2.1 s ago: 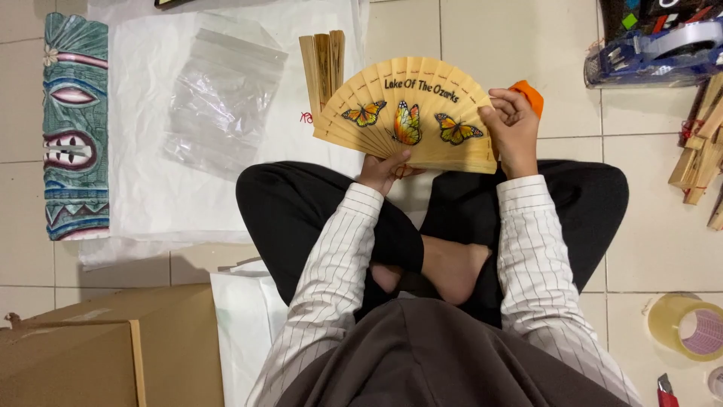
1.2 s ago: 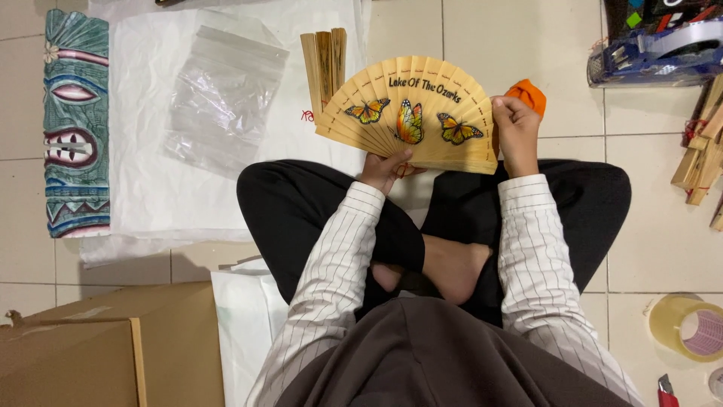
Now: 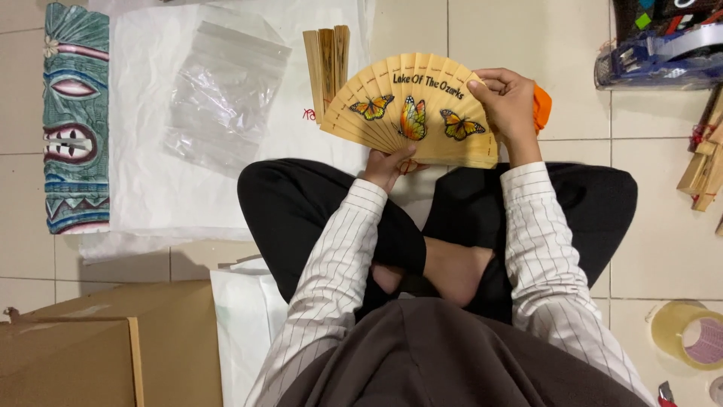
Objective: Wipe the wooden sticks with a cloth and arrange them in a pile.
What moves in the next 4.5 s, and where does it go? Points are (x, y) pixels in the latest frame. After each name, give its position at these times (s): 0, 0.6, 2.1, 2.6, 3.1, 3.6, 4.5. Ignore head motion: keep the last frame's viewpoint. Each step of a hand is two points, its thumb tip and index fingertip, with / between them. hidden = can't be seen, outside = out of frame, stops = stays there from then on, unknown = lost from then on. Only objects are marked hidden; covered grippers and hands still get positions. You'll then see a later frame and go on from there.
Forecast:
wooden folding fan with butterflies: (413, 111) (417, 116) (431, 127) (436, 128) (427, 121) (434, 126) (438, 131)
left hand: (413, 147)/(404, 129) (417, 154)/(413, 137) (425, 161)/(419, 146) (422, 155)/(413, 139) (396, 137)/(397, 136) (403, 140)/(404, 140) (409, 144)/(411, 143)
right hand: (469, 82)/(471, 74) (462, 92)/(471, 69) (476, 76)/(475, 79) (464, 88)/(472, 85) (478, 75)/(471, 77) (466, 83)/(470, 78) (448, 97)/(466, 67)

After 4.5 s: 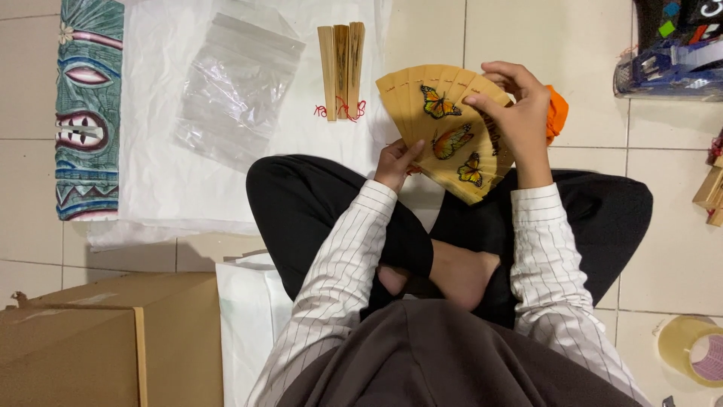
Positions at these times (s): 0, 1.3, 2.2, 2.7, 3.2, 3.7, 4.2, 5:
wooden folding fan with butterflies: (451, 131) (456, 135) (397, 91) (432, 96) (434, 101) (434, 105) (432, 106) (442, 103)
left hand: (420, 143)/(422, 142) (424, 148)/(428, 140) (376, 124)/(376, 120) (413, 130)/(403, 114) (371, 103)/(346, 70) (358, 96)/(354, 84) (358, 96)/(359, 95) (365, 100)/(364, 88)
right hand: (464, 98)/(483, 68) (453, 98)/(467, 66) (495, 115)/(484, 131) (425, 143)/(426, 139) (425, 150)/(433, 143) (428, 146)/(437, 141) (430, 150)/(437, 142) (434, 145)/(444, 139)

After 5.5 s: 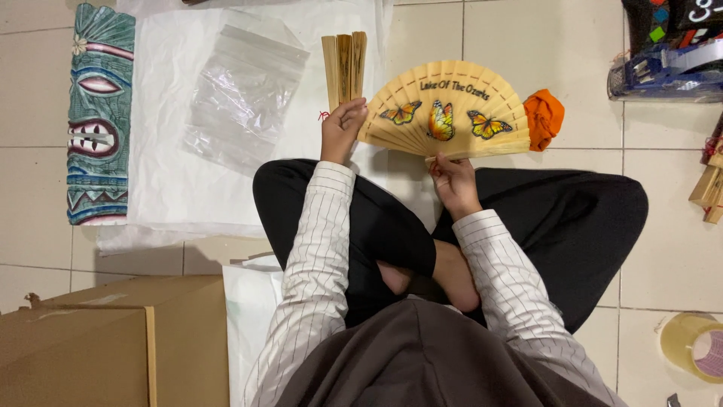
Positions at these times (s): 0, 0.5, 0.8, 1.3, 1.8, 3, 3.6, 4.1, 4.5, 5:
wooden folding fan with butterflies: (443, 110) (446, 109) (448, 110) (451, 109) (446, 111) (439, 111) (428, 115) (422, 120) (416, 126) (415, 126)
left hand: (366, 110)/(364, 98) (357, 109)/(359, 94) (372, 120)/(364, 100) (371, 120)/(363, 99) (366, 116)/(367, 105) (361, 106)/(366, 117) (358, 109)/(361, 107) stops
right hand: (437, 154)/(445, 150) (440, 151)/(450, 149) (441, 150)/(450, 147) (442, 148)/(449, 148) (440, 152)/(446, 149) (434, 153)/(441, 146) (428, 157)/(435, 146) (423, 160)/(429, 149) (418, 164)/(424, 152) (417, 164)/(425, 154)

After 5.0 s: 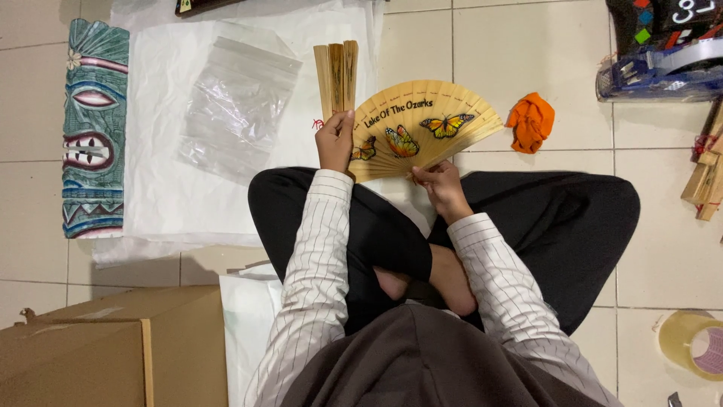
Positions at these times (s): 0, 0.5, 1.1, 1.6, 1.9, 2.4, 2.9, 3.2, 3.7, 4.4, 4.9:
wooden folding fan with butterflies: (407, 129) (403, 133) (399, 137) (398, 140) (436, 109) (416, 113) (405, 117) (396, 112) (385, 106) (399, 108) (400, 108)
left hand: (351, 112)/(357, 114) (353, 112)/(354, 110) (356, 109)/(360, 106) (353, 111)/(352, 115) (357, 128)/(352, 133) (412, 147)/(402, 143) (408, 145)/(401, 136) (403, 142)/(394, 130) (404, 141)/(392, 132) (413, 143)/(404, 132) (412, 141)/(403, 130)
right hand: (410, 166)/(417, 156) (406, 169)/(411, 161) (404, 173)/(409, 166) (402, 174)/(407, 167) (430, 151)/(438, 144) (412, 155)/(415, 140) (451, 133)/(455, 126) (447, 135)/(453, 128) (461, 131)/(498, 104) (477, 143)/(478, 119) (480, 144)/(481, 117)

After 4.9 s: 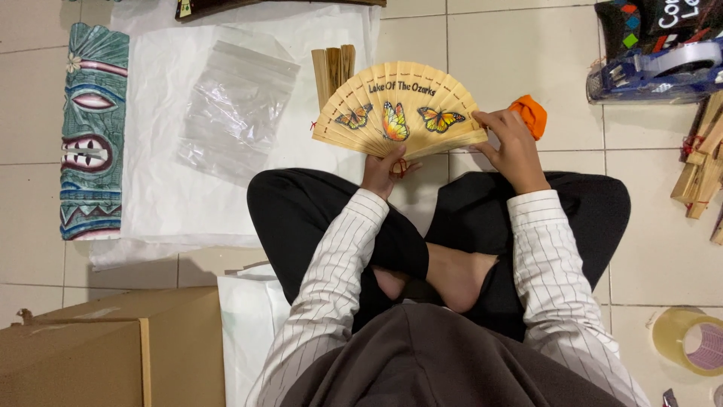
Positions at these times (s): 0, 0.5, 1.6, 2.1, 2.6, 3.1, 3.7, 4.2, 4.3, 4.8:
wooden folding fan with butterflies: (395, 111) (399, 113) (407, 115) (408, 115) (401, 112) (403, 113) (413, 119) (419, 124) stops
left hand: (407, 143)/(399, 133) (408, 144)/(401, 133) (417, 150)/(408, 138) (416, 149)/(409, 140) (409, 145)/(403, 135) (410, 143)/(406, 134) (416, 156)/(411, 153) (428, 162)/(422, 150) stops
right hand: (474, 146)/(474, 119) (476, 141)/(474, 124) (479, 139)/(476, 128) (479, 138)/(473, 120) (468, 139)/(476, 114) (483, 122)/(491, 108) (485, 120)/(492, 117) (486, 116)/(488, 119) stops

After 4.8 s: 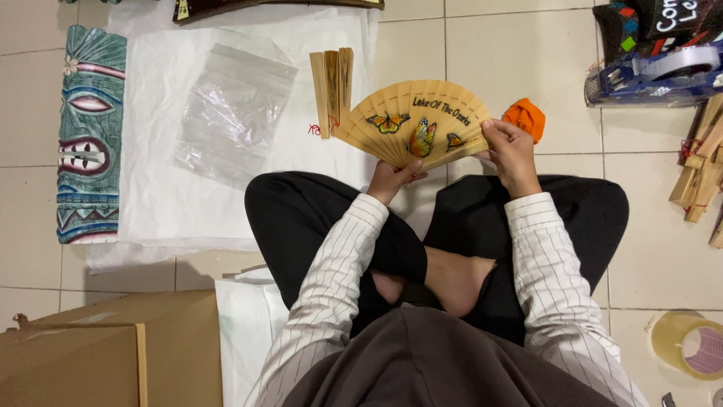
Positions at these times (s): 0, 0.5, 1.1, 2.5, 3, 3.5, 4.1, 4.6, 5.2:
wooden folding fan with butterflies: (418, 125) (420, 126) (421, 127) (425, 129) (427, 132) (426, 132) (429, 134) stops

